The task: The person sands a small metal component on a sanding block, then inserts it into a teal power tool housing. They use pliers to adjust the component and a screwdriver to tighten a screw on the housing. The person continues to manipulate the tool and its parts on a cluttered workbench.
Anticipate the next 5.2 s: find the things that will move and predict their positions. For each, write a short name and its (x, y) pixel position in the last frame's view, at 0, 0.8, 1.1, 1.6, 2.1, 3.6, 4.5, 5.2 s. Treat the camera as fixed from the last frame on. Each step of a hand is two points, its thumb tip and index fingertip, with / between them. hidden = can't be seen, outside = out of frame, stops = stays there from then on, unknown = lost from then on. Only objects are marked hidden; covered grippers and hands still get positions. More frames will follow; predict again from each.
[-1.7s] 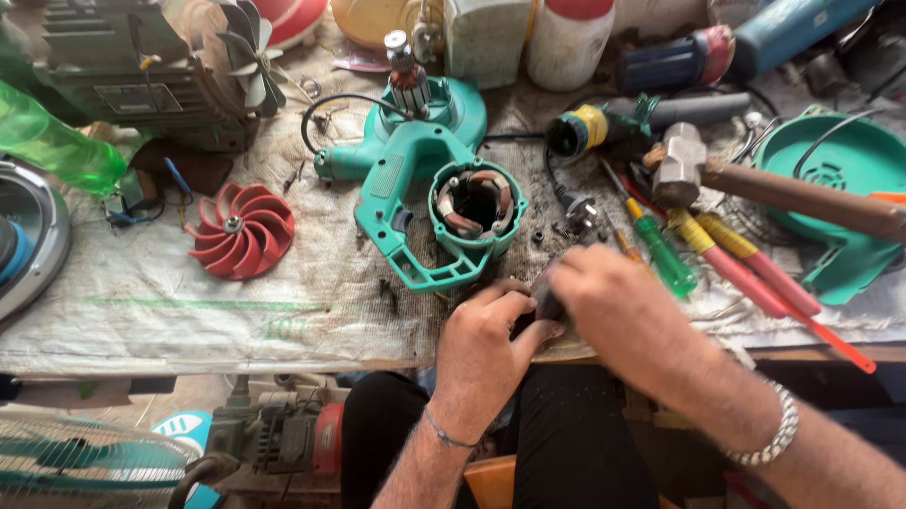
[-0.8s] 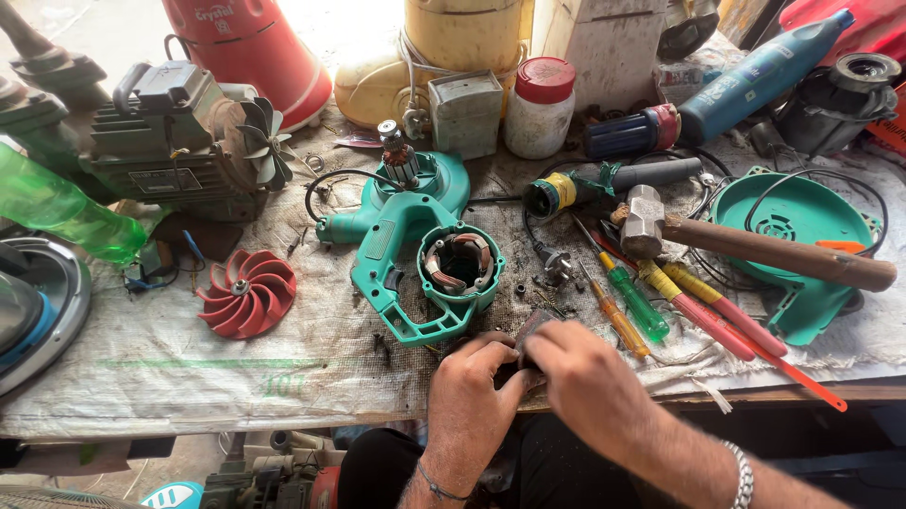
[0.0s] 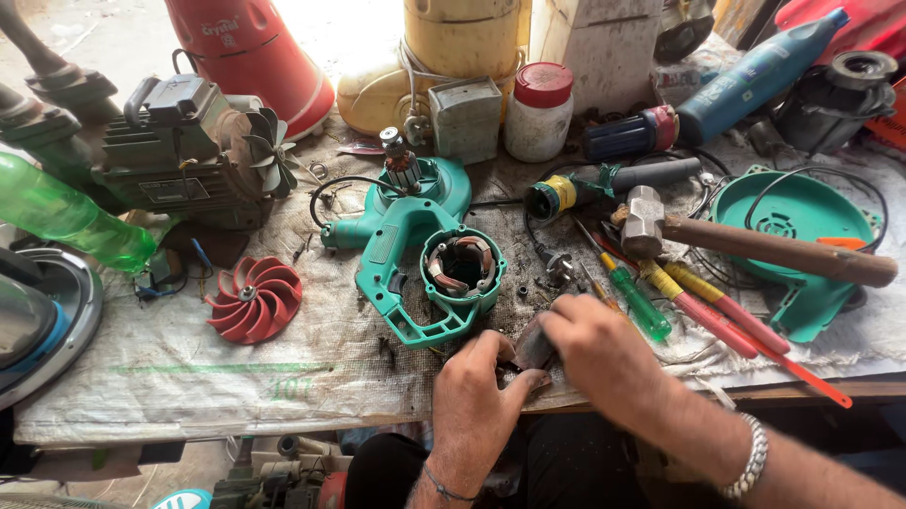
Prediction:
left hand: (538, 378)/(508, 359) (538, 377)/(506, 359) (531, 377)/(503, 357) (533, 370)/(505, 358) (531, 370)/(504, 348) (535, 366)/(501, 337) stops

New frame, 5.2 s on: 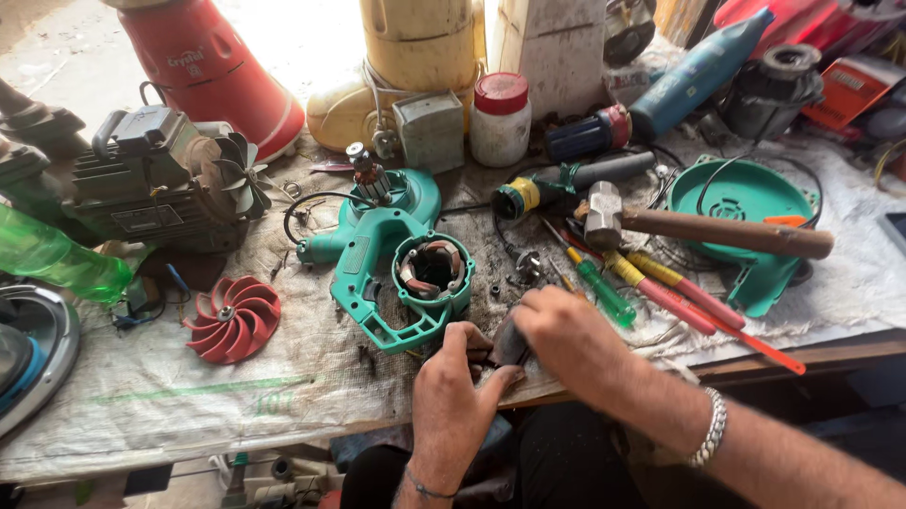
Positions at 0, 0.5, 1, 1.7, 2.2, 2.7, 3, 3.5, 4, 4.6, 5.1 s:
left hand: (516, 372)/(478, 340) (513, 373)/(478, 337) (518, 370)/(482, 344) (515, 366)/(471, 316) (515, 370)/(472, 314) (513, 372)/(470, 310) (512, 370)/(469, 311) (507, 369)/(466, 311) (507, 368)/(466, 309) (509, 373)/(464, 317) (503, 356)/(498, 319)
right hand: (530, 350)/(524, 338) (528, 348)/(523, 343) (530, 361)/(524, 351) (512, 368)/(502, 351) (526, 366)/(514, 351) (528, 362)/(517, 342) (523, 359)/(508, 343) (513, 352)/(500, 346) (517, 343)/(506, 345) (517, 339)/(513, 344) (509, 344)/(508, 323)

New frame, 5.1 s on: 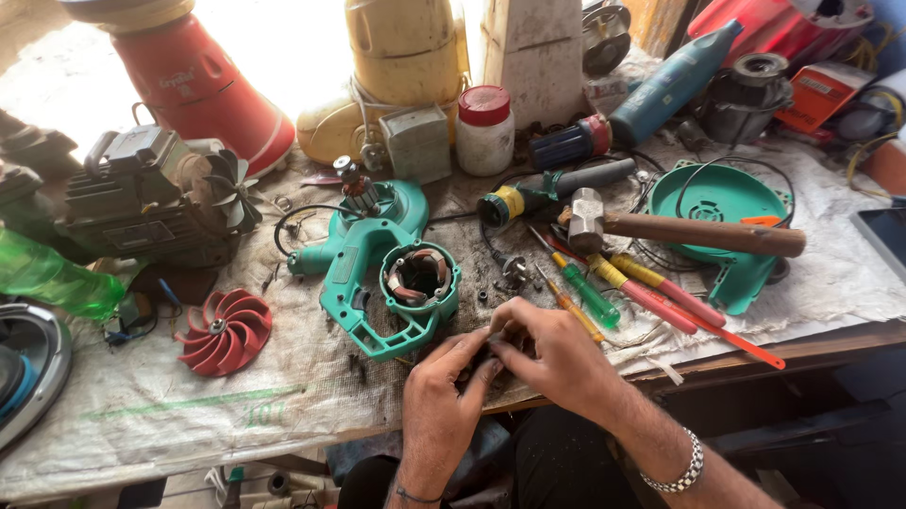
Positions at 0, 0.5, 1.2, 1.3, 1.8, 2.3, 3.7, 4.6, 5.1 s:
small metal component (carbon brush): (494, 335) (485, 344) (491, 352) (491, 351) (487, 352) (491, 354) (481, 358) hidden hidden
left hand: (494, 361)/(488, 325) (480, 356)/(472, 337) (492, 365)/(489, 345) (489, 362)/(484, 345) (481, 360)/(482, 347) (488, 363)/(485, 347) (481, 362)/(480, 354) (513, 382)/(489, 361) (508, 380)/(490, 364)
right hand: (500, 349)/(499, 329) (511, 341)/(503, 324) (504, 355)/(498, 348) (502, 356)/(496, 346) (496, 358)/(496, 343) (504, 360)/(502, 349) (493, 366)/(489, 351) (516, 345)/(509, 334) (518, 354)/(498, 340)

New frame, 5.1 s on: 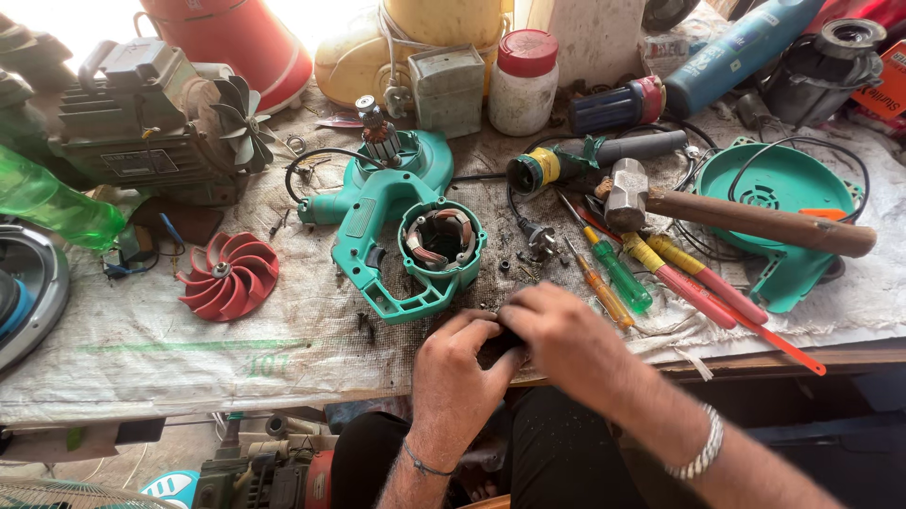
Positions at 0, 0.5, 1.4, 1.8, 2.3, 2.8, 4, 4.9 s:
left hand: (518, 352)/(501, 334) (524, 351)/(496, 342) (528, 354)/(504, 346) (528, 356)/(503, 342) (524, 356)/(500, 342) (522, 353)/(501, 342) (521, 339)/(514, 302) (503, 329)/(509, 317)
right hand: (531, 327)/(511, 311) (535, 318)/(523, 313) (550, 332)/(528, 313) (553, 330)/(536, 317) (546, 342)/(538, 331) (530, 321)/(526, 316) (530, 319)/(528, 302) (521, 328)/(519, 311)

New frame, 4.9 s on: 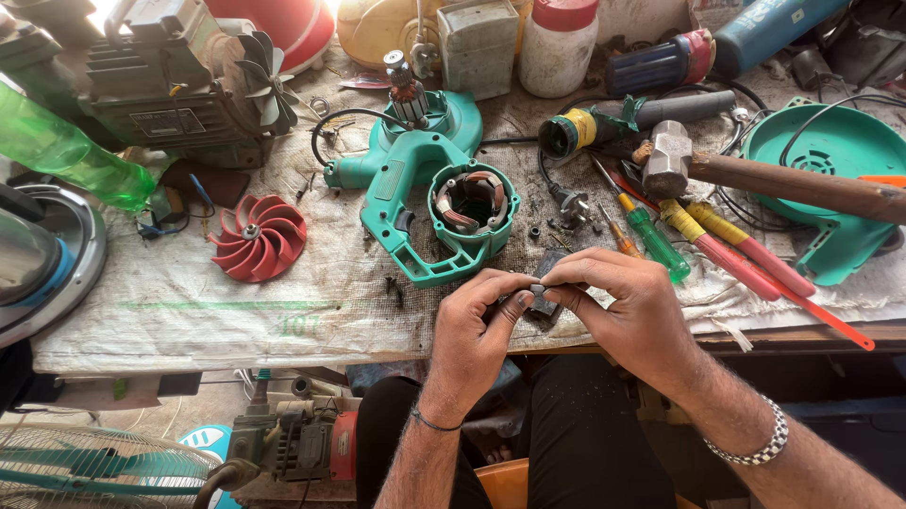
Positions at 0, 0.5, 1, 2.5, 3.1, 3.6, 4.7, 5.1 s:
left hand: (530, 297)/(536, 285) (528, 296)/(534, 287) (527, 296)/(534, 291) (554, 322)/(526, 293) (554, 322)/(526, 294) (553, 321)/(525, 293) (552, 318)/(522, 292) (544, 315)/(523, 294)
right hand: (549, 296)/(547, 279) (549, 296)/(545, 277) (545, 298)/(541, 277) (580, 282)/(572, 273) (577, 279)/(553, 267) (575, 285)/(555, 275) (574, 295)/(562, 290) (568, 304)/(552, 290)

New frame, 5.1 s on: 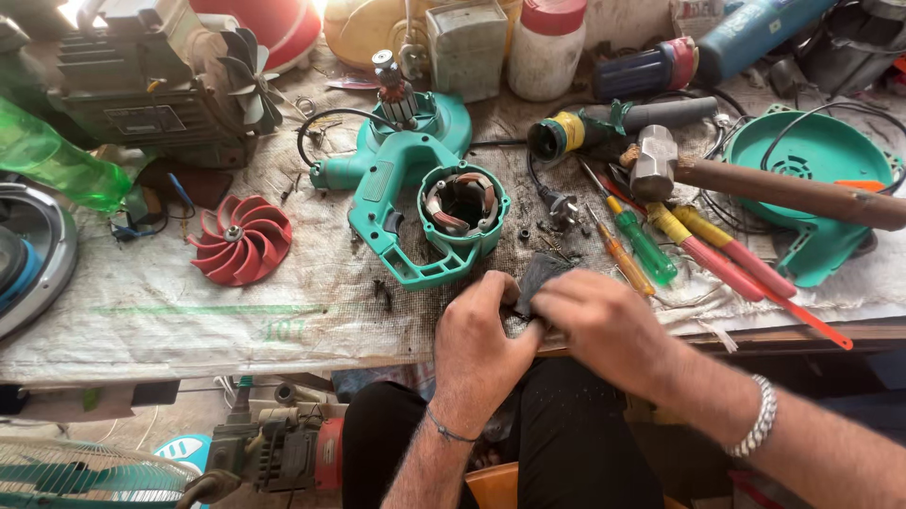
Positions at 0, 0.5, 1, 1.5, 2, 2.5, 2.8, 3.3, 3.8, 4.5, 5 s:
small metal component (carbon brush): hidden hidden hidden hidden hidden hidden hidden hidden (543, 272) (530, 296) (552, 258)
left hand: (533, 318)/(511, 296) (543, 320)/(514, 295) (545, 323)/(517, 298) (545, 323)/(517, 298) (544, 321)/(517, 297) (543, 320)/(514, 297) (542, 320)/(513, 295) (541, 318)/(500, 264) (549, 314)/(512, 271) (519, 300)/(522, 288) (540, 307)/(511, 277)
right hand: (556, 306)/(541, 292) (559, 305)/(548, 291) (552, 299)/(552, 290) (554, 305)/(551, 295) (575, 284)/(547, 281) (553, 288)/(542, 290) (566, 297)/(543, 293) (562, 282)/(536, 276) (550, 278)/(542, 273) (543, 317)/(541, 287) (563, 268)/(563, 255)

